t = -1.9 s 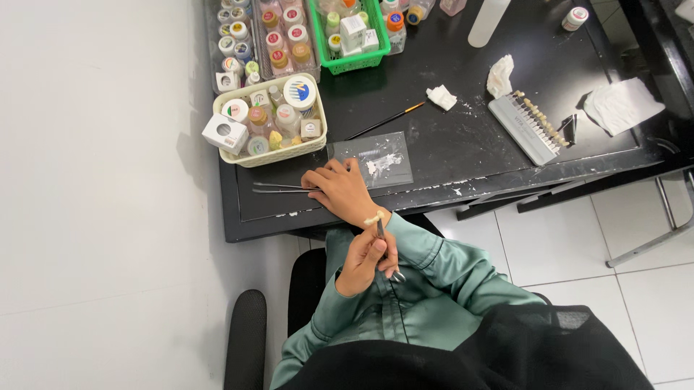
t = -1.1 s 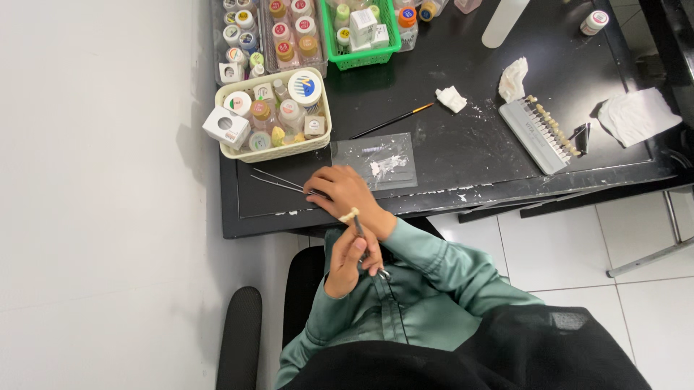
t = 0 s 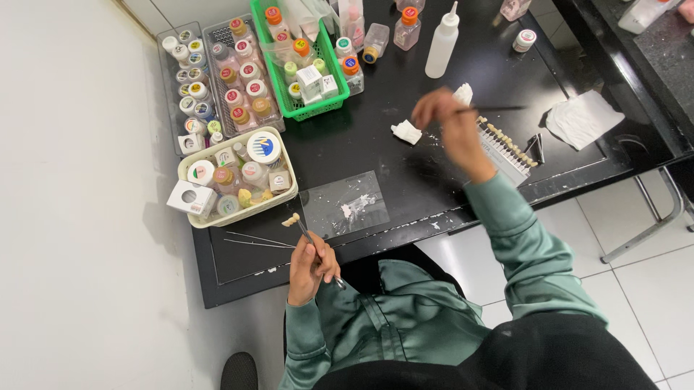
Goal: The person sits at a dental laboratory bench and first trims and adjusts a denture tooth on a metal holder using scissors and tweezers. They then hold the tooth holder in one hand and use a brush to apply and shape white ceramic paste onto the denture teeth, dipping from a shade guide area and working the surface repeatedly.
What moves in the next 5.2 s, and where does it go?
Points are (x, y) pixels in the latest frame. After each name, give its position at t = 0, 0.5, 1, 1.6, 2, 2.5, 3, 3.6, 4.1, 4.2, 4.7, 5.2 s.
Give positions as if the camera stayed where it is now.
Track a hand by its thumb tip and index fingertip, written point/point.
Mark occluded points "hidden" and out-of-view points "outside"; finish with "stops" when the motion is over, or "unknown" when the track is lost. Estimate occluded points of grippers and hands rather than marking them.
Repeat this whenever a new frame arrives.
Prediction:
metal forceps clamping denture teeth: (310, 243) (314, 240) (319, 234) (321, 240) (322, 242) (323, 242) (328, 232) (325, 266) (324, 275) (323, 271) (320, 279) (323, 288)
thin black brush with orange tip: (483, 109) (457, 68) (415, 111) (385, 146) (388, 150) (404, 137) (409, 136) (399, 220) (391, 228) (386, 229) (398, 282) (431, 302)
white plastic squeeze bottle: (442, 46) (439, 48) (391, 107) (368, 143) (366, 142) (378, 120) stops
left hand: (306, 244)/(320, 253) (311, 245)/(325, 253) (316, 238)/(330, 245) (319, 243)/(333, 248) (321, 245)/(333, 251) (322, 246)/(334, 252) (329, 238)/(339, 245) (326, 268)/(333, 280) (322, 279)/(333, 288) (325, 278)/(335, 286) (321, 283)/(332, 291) (323, 292)/(334, 302)
right hand: (437, 97)/(429, 106) (421, 51)/(439, 28) (384, 119)/(396, 94) (374, 151)/(359, 139) (373, 154)/(355, 148) (369, 140)/(379, 115) (378, 134)/(383, 112) (382, 212)/(381, 211) (386, 228)/(393, 225) (383, 228)/(392, 226) (388, 308)/(405, 301) (419, 317)/(431, 322)

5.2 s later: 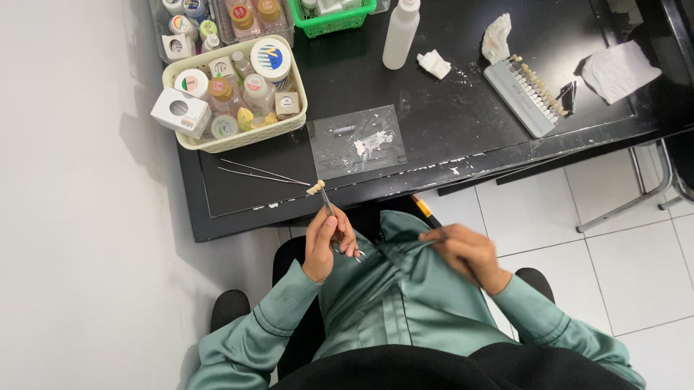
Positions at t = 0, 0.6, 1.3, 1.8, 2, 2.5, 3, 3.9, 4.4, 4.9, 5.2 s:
metal forceps clamping denture teeth: (331, 212) (339, 207) (373, 221) (342, 217) (335, 218) (318, 214) (357, 191) (355, 179) (347, 175) stops
thin black brush with orange tip: (445, 236) (418, 163) (423, 143) (433, 269) (460, 235) (481, 187) (434, 172) (409, 147) (411, 156) stops
left hand: (332, 217)/(342, 228) (338, 211)/(348, 221) (390, 238)/(380, 234) (358, 229)/(346, 233) (351, 231)/(340, 236) (330, 224)/(327, 232) (353, 191)/(359, 211) (349, 179)/(351, 202) (342, 175)/(348, 196) stops
right hand: (429, 251)/(443, 256) (417, 167)/(424, 159) (417, 141)/(425, 136) (423, 290)/(451, 279) (437, 249)/(473, 252) (453, 206)/(495, 212) (434, 173)/(432, 166) (399, 146)/(412, 143) (399, 155)/(410, 150) stops

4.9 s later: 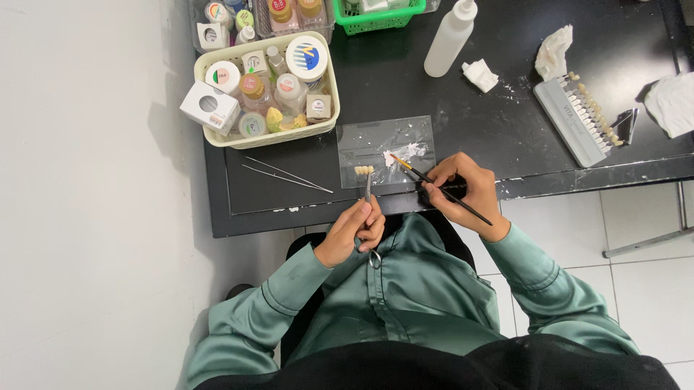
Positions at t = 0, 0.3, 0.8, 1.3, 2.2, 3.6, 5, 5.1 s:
thin black brush with orange tip: (440, 190) (436, 190) (436, 189) (450, 165) (445, 168) (450, 176) stops
right hand: (427, 186)/(440, 182) (427, 188)/(437, 184) (426, 186)/(437, 184) (441, 166)/(445, 158) (444, 167)/(458, 161) (447, 171)/(465, 173) stops

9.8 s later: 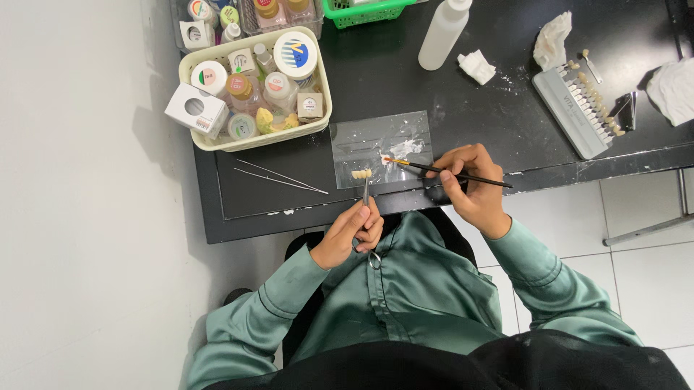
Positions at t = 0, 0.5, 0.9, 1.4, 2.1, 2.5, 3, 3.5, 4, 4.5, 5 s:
thin black brush with orange tip: (448, 172) (441, 180) (442, 181) (440, 183) (439, 183) (440, 166) (446, 172) (441, 179) (441, 181) (446, 176) (442, 181)
right hand: (442, 170)/(455, 169) (435, 178)/(447, 177) (438, 179)/(449, 178) (436, 181)/(447, 180) (435, 182)/(447, 181) (437, 166)/(452, 163) (439, 170)/(453, 168) (434, 176)/(448, 173) (437, 178)/(449, 176) (443, 173)/(456, 173) (437, 178)/(449, 178)

